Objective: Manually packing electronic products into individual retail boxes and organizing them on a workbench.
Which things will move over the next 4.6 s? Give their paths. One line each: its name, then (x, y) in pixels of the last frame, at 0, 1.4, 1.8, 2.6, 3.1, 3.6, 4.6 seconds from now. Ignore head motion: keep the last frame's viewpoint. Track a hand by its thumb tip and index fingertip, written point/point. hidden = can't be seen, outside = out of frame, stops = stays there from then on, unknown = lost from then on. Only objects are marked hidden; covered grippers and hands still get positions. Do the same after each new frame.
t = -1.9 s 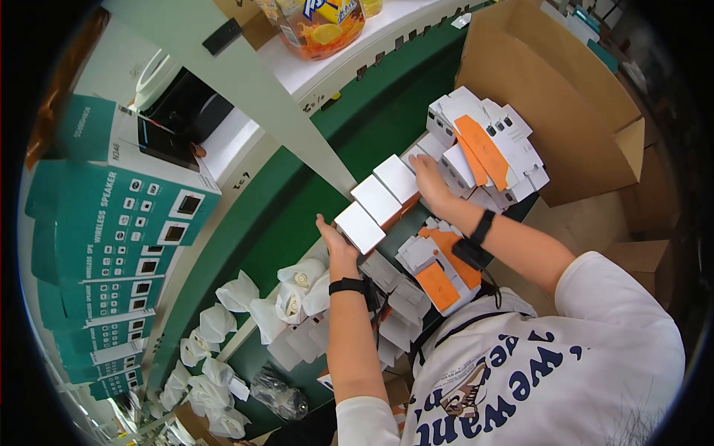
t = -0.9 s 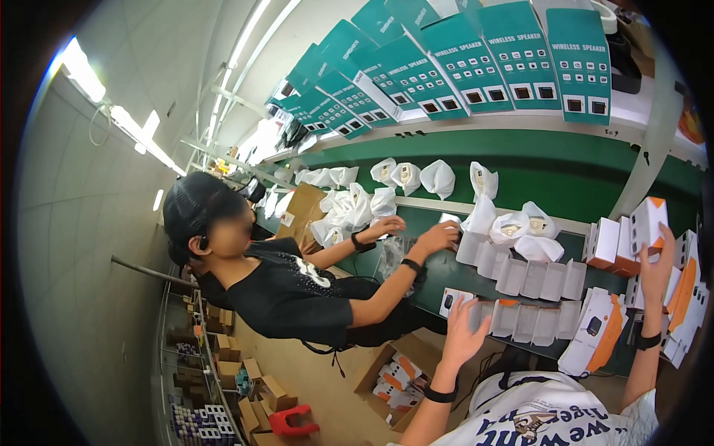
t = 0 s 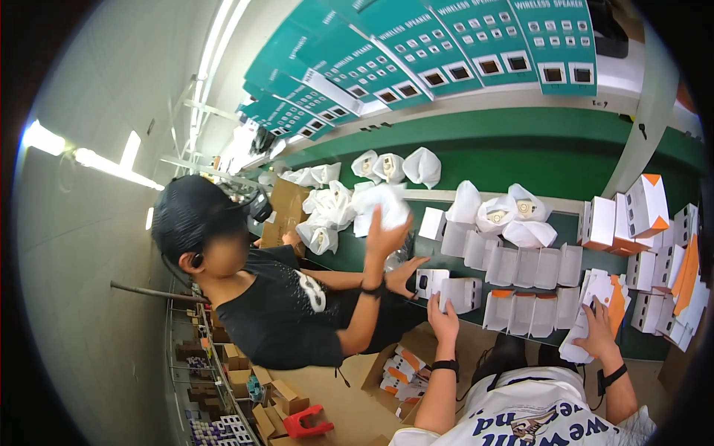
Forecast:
white and orange folding box: (597, 312) (597, 312) (597, 312) (597, 307) (595, 343) (566, 383) (549, 417)
left hand: (447, 300)/(436, 292) (502, 352)/(495, 347) (505, 356)/(504, 350) (534, 357)/(533, 347) (576, 346)/(574, 329) (557, 372)/(551, 359) (554, 387)/(533, 395)
right hand: (576, 345)/(586, 309) (592, 319)/(610, 275) (586, 326)/(620, 295) (603, 311)/(627, 296) (617, 343)/(629, 310) (572, 371)/(583, 334) (559, 398)/(565, 385)

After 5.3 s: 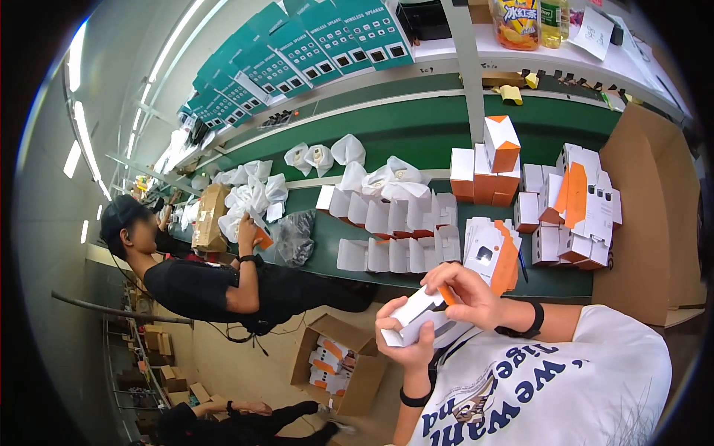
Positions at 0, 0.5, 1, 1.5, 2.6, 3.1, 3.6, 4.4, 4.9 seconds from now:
white and orange folding box: (426, 318) (432, 331) (457, 326) (483, 319) (475, 282) (476, 282) (462, 280) (435, 292) (431, 300)
left hand: (430, 319)/(401, 328) (436, 311)/(415, 326) (449, 306)/(432, 323) (468, 293)/(449, 312) (464, 277)/(437, 278) (457, 281)/(440, 270) (472, 283)/(447, 285) (460, 298)/(432, 301) (455, 316)/(413, 318)
right hand: (448, 306)/(439, 281) (444, 306)/(442, 301) (455, 317)/(461, 289) (485, 294)/(479, 274) (474, 277)/(478, 268) (478, 264)/(482, 264) (459, 271)/(449, 249) (450, 285)/(432, 255) (445, 298)/(424, 263)

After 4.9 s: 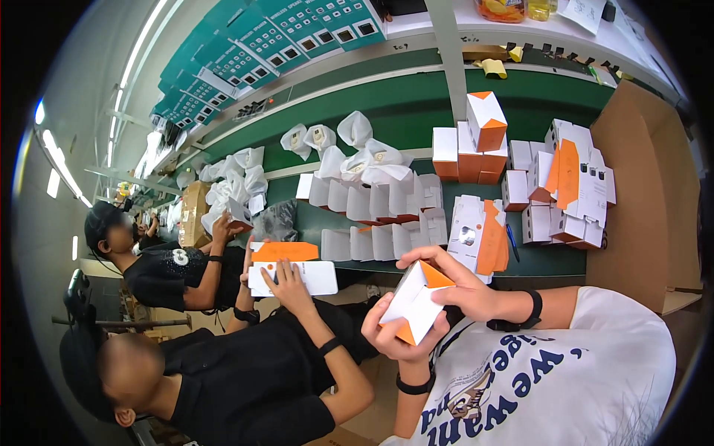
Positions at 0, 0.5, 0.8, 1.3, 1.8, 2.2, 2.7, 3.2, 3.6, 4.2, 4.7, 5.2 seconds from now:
white and orange folding box: (416, 303) (420, 298) (415, 305) (389, 297) (472, 191) (355, 170) (297, 219) (324, 240) hidden hidden hidden hidden
left hand: (444, 311)/(400, 316) (436, 303)/(393, 298) (418, 307)/(377, 287) (325, 325)/(339, 286) (423, 295)/(419, 286) (428, 334)/(420, 334) (430, 346)/(430, 344) (430, 339)/(430, 339) (441, 342)/(442, 344) (444, 296)/(436, 288) (456, 272)/(446, 271) (460, 265)/(440, 247)
right hand: (432, 293)/(408, 258) (438, 303)/(419, 249) (438, 310)/(421, 265) (435, 318)/(405, 267) (486, 207)/(483, 193) (374, 177)/(374, 167) (314, 222)/(311, 218) (328, 228)/(321, 229) (334, 244)/(339, 235) (479, 245)/(487, 246) (497, 247)/(504, 236) (474, 240)/(478, 205)

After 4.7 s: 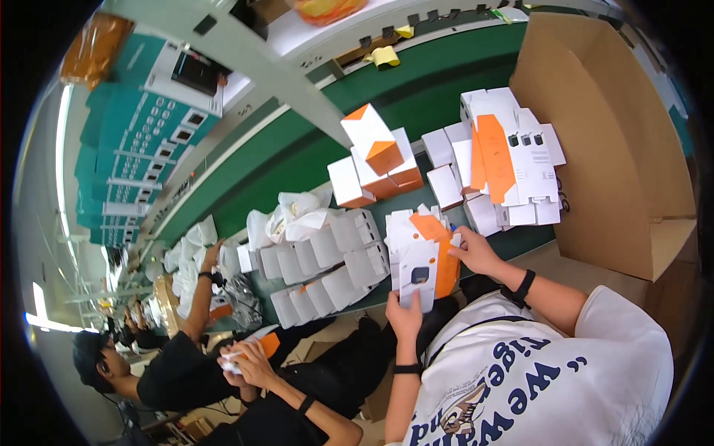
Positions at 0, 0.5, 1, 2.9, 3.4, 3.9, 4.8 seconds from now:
white and orange folding box: (426, 264) (407, 295) (381, 331) (373, 331) (378, 339) (371, 330) (248, 263)
left hand: (415, 292)/(406, 293) (402, 307)/(376, 294) (400, 329)/(342, 322) (385, 341)/(359, 350) (385, 362)/(352, 366) (323, 367)/(319, 361) (410, 371)/(406, 370)
right hand: (450, 252)/(453, 237) (407, 281)/(399, 243) (405, 342)/(398, 305) (397, 334)/(364, 292) (398, 355)/(363, 308) (402, 335)/(375, 300) (246, 281)/(244, 282)

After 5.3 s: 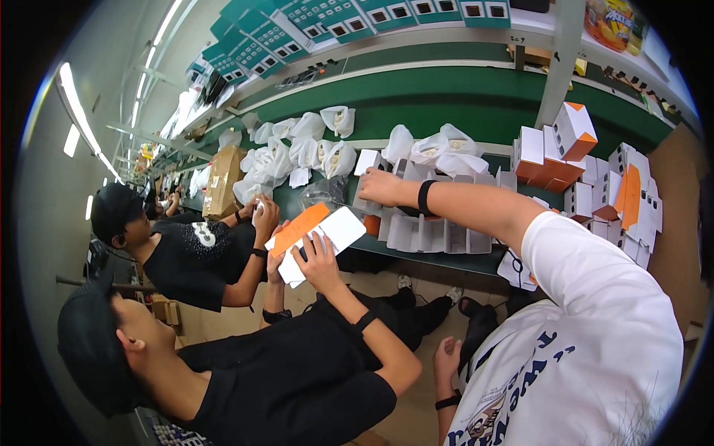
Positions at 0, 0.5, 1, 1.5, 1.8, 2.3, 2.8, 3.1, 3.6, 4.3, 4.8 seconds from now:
white and orange folding box: (368, 195) (369, 212) (371, 231) (367, 216) (380, 215) (404, 218) stops
white and orange folding box: (518, 268) (518, 268) (518, 268) (518, 268) (518, 268) (540, 236) (573, 230) (575, 259) (541, 320) (545, 308) (540, 299)
left hand: (458, 341)/(452, 338) (396, 278)/(388, 282) (368, 261)/(368, 257) (362, 235)/(358, 233) (367, 218)/(364, 216) (395, 213)/(390, 210) (534, 260)/(515, 238) (534, 269)/(529, 256) (539, 310)/(482, 284) (535, 308)/(503, 314) (531, 305)/(500, 310)
right hand: (372, 196)/(368, 200) (520, 214)/(524, 208) (559, 268)/(561, 260) (559, 270)/(563, 264) (558, 271)/(562, 266) (537, 251)/(557, 243) (568, 250)/(572, 236) (567, 259)/(577, 216) (541, 316)/(540, 277) (541, 321)/(543, 286) (542, 303)/(537, 283)

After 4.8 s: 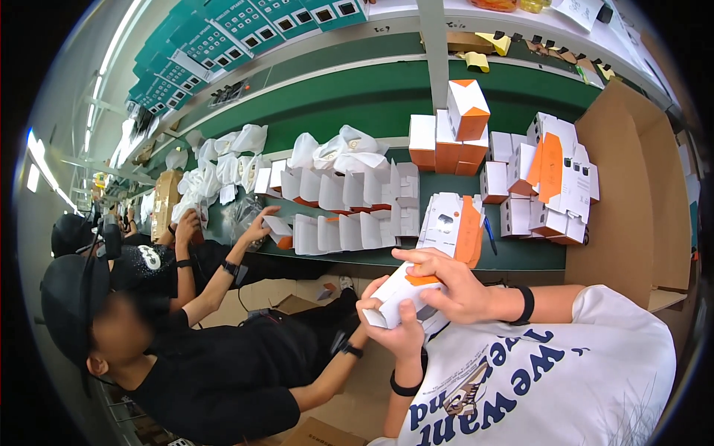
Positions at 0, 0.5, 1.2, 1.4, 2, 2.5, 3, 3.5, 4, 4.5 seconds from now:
white and orange folding box: (403, 292) (406, 300) (408, 276) (413, 279) (415, 286) (428, 280) (398, 277) (378, 234) (256, 181) (263, 181)
left hand: (410, 298)/(384, 304) (420, 310)/(383, 307) (414, 298)/(388, 276) (439, 304)/(400, 293) (444, 299)/(408, 299) (457, 295)/(413, 291) (416, 283)/(389, 288) (368, 289)/(361, 280) (388, 352)/(383, 353) (389, 349)/(385, 349)
right hand: (419, 295)/(412, 275) (414, 285)/(419, 275) (415, 296)/(427, 277) (416, 295)/(433, 281) (427, 285)/(408, 245) (438, 272)/(424, 244) (420, 267)/(403, 231) (401, 228)/(402, 212) (252, 197)/(246, 192) (269, 209)/(265, 203)

